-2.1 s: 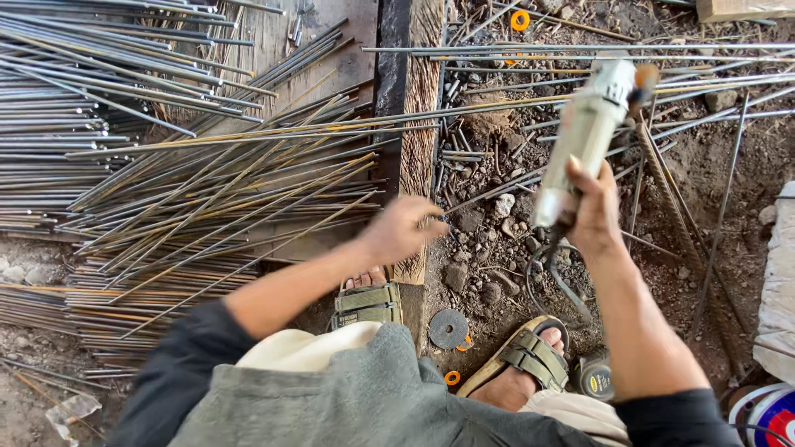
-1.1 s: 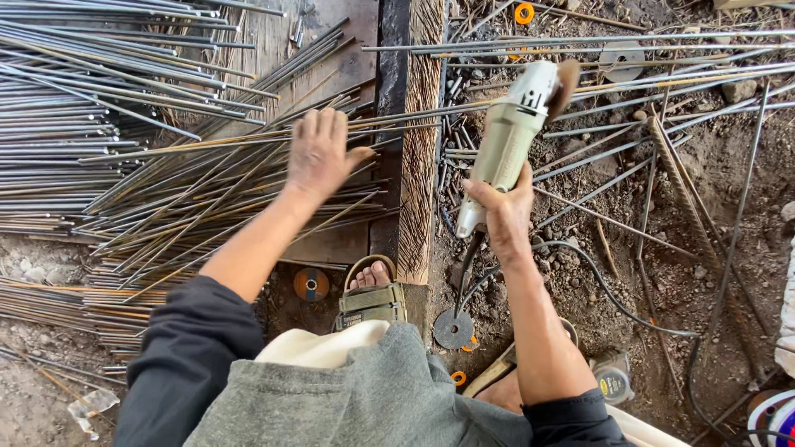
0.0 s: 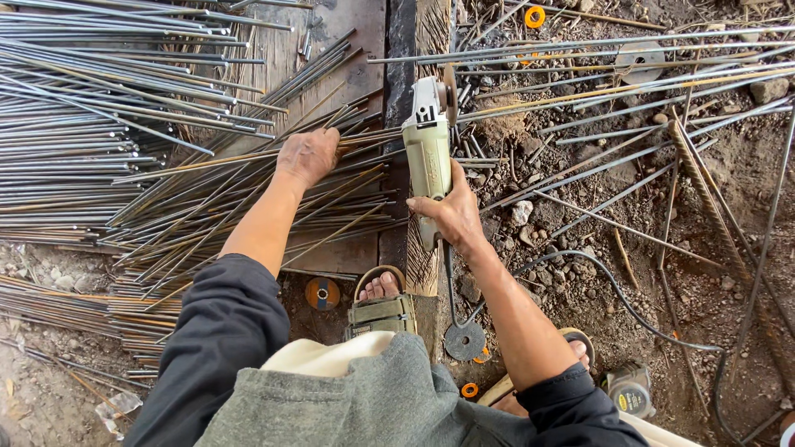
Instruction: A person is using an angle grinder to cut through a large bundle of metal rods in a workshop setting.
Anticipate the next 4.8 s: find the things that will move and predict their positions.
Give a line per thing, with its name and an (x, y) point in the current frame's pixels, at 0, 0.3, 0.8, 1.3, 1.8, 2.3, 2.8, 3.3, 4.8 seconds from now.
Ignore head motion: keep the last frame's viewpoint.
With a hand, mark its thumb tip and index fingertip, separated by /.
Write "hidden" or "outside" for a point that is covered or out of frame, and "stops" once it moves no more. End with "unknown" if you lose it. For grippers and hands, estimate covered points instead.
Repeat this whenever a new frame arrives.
left hand: (333, 149)/(327, 145) (332, 148)/(327, 146) (332, 144)/(328, 145) (332, 141)/(327, 145) (332, 144)/(328, 144) (346, 148)/(329, 147) (351, 140)/(333, 157) stops

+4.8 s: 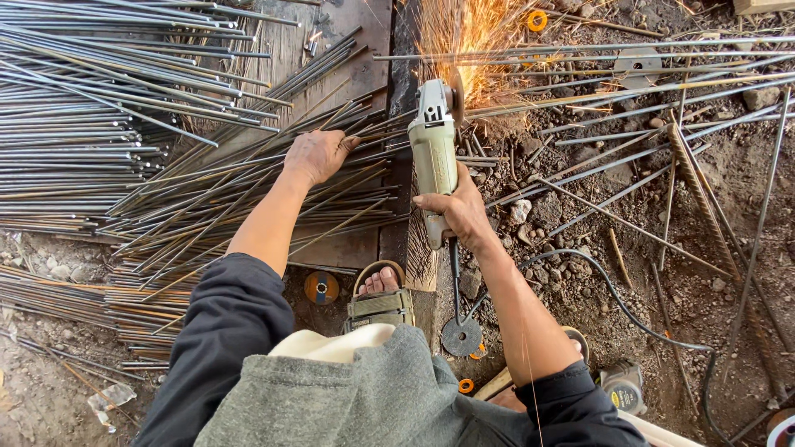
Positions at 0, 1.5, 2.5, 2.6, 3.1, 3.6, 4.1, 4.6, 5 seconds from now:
angle grinder: (435, 156) (496, 140) (701, 90) (689, 88) (635, 44) (685, 47) (588, 61) (530, 85) (558, 104)
bundle of long metal rods: (478, 112) (590, 84) (590, 84) (590, 84) (555, 55) (526, 48) (390, 84) (353, 118) (404, 108)
single short metal rod: hidden hidden (415, 113) (412, 107) (409, 102) (362, 128) (290, 163) hidden hidden
bunch of short metal rods: hidden (252, 159) (258, 144) (258, 144) (258, 144) (258, 144) hidden hidden hidden
left hand: (357, 136)/(337, 153) (301, 150)/(281, 152) (487, 110)/(490, 120) (489, 106)/(488, 115) (499, 95)/(504, 105) (394, 120)/(400, 129) (330, 156)/(347, 148) (450, 129)/(447, 107) (492, 113)/(493, 97)
right hand: (405, 201)/(441, 162) (464, 180)/(499, 147) (619, 175)/(664, 119) (608, 175)/(653, 123) (554, 141)/(591, 90) (609, 141)/(644, 81) (537, 144)/(572, 78) (493, 163)/(530, 96) (524, 163)/(557, 100)

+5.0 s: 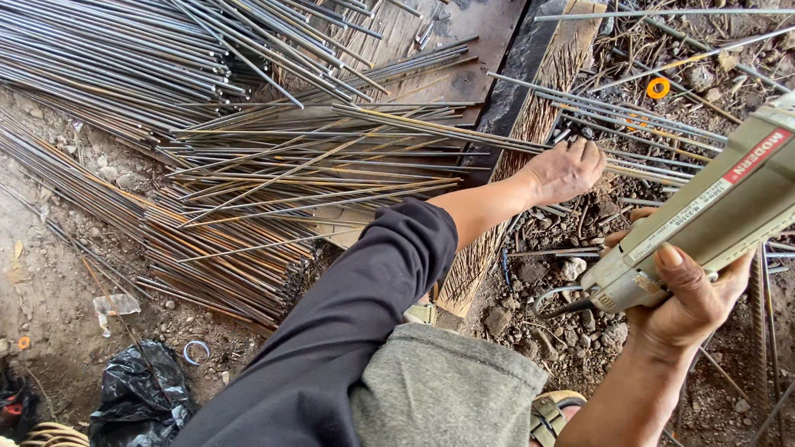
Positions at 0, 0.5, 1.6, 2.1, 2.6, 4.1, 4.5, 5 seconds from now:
angle grinder: (720, 205) (740, 228) (727, 211) (519, 185) (504, 186) (502, 191) (501, 194) (501, 198)
bundle of long metal rods: (553, 153) (565, 154) (604, 182) (586, 174) (580, 175) (585, 180) stops
left hand: (590, 165)/(598, 151) (587, 159)/(613, 149) (413, 142)/(424, 142) (423, 148)/(404, 144) (419, 146)/(405, 142) (433, 142)/(411, 151) stops
right hand: (664, 252)/(710, 195) (692, 263)/(730, 210) (657, 259)/(691, 216) (477, 233)/(527, 199) (468, 225)/(520, 197) (461, 222)/(510, 197) (457, 227)/(506, 199) (457, 230)/(508, 202)

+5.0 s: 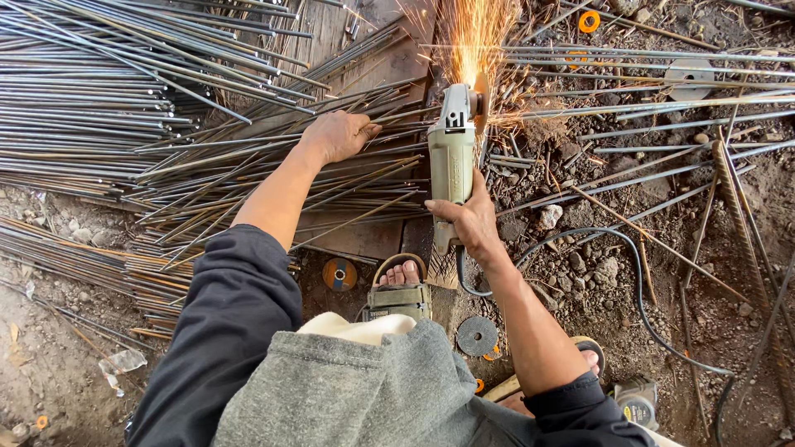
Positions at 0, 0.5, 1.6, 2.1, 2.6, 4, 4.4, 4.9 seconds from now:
angle grinder: (452, 161) (453, 161) (452, 161) (453, 158) (453, 159) (505, 137) (635, 114) (754, 117)
bundle of long metal rods: (499, 118) (509, 116) (510, 118) (510, 115) (510, 114) (644, 100) stops
bunch of short metal rods: hidden hidden hidden hidden hidden (290, 132) (300, 123) (268, 126)
left hand: (380, 124)/(363, 140) (380, 129)/(361, 141) (380, 129)/(363, 140) (380, 130)/(362, 142) (378, 132)/(364, 143) (354, 121)/(340, 126) (364, 118)/(352, 101) (517, 123)/(536, 94)
right hand: (416, 202)/(463, 164) (416, 201)/(466, 164) (423, 201)/(468, 165) (421, 199)/(464, 162) (419, 204)/(459, 166) (459, 193)/(508, 144) (570, 165)/(633, 112) (660, 192)/(740, 120)

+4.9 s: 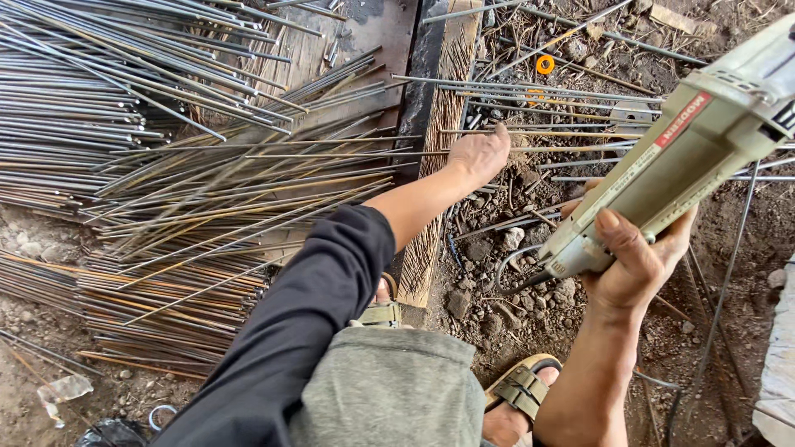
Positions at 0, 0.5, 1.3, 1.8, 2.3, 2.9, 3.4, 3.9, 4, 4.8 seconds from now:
angle grinder: (677, 155) (662, 144) (628, 161) (560, 178) (547, 189) (546, 185) (544, 176) (591, 146) (594, 147) (441, 175)
bundle of long metal rods: (584, 139) (577, 142) (436, 159) (386, 162) (400, 153) (399, 151) (396, 153) (432, 142) (436, 138) (480, 147)
single short metal rod: (416, 153) (391, 137) hidden hidden hidden hidden hidden hidden hidden hidden
left hand: (487, 151)/(503, 126) (480, 143)/(483, 137) (286, 166)/(275, 155) (430, 147)/(440, 140) (458, 140)/(458, 146) (457, 139)/(464, 135) (434, 139)/(458, 140) (467, 138)/(454, 142) (444, 136)/(438, 141) (353, 157)/(350, 153)
right hand: (605, 216)/(668, 157) (590, 213)/(643, 160) (577, 221)/(617, 169) (528, 214)/(577, 150) (526, 216)/(564, 158) (530, 205)/(556, 160) (525, 201)/(552, 158) (544, 201)/(584, 152) (550, 202)/(584, 156) (410, 221)/(451, 184)

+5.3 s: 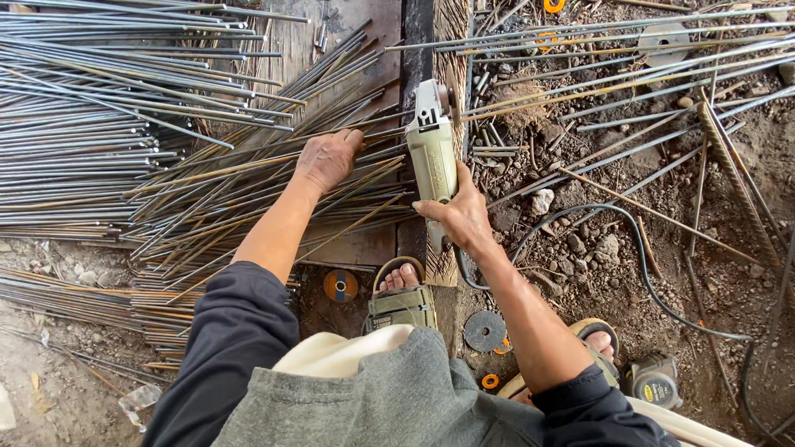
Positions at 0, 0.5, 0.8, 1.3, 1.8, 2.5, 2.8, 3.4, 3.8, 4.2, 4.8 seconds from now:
left hand: (357, 143)/(354, 145) (353, 143)/(354, 145) (353, 147)/(354, 146) (367, 133)/(355, 149) stops

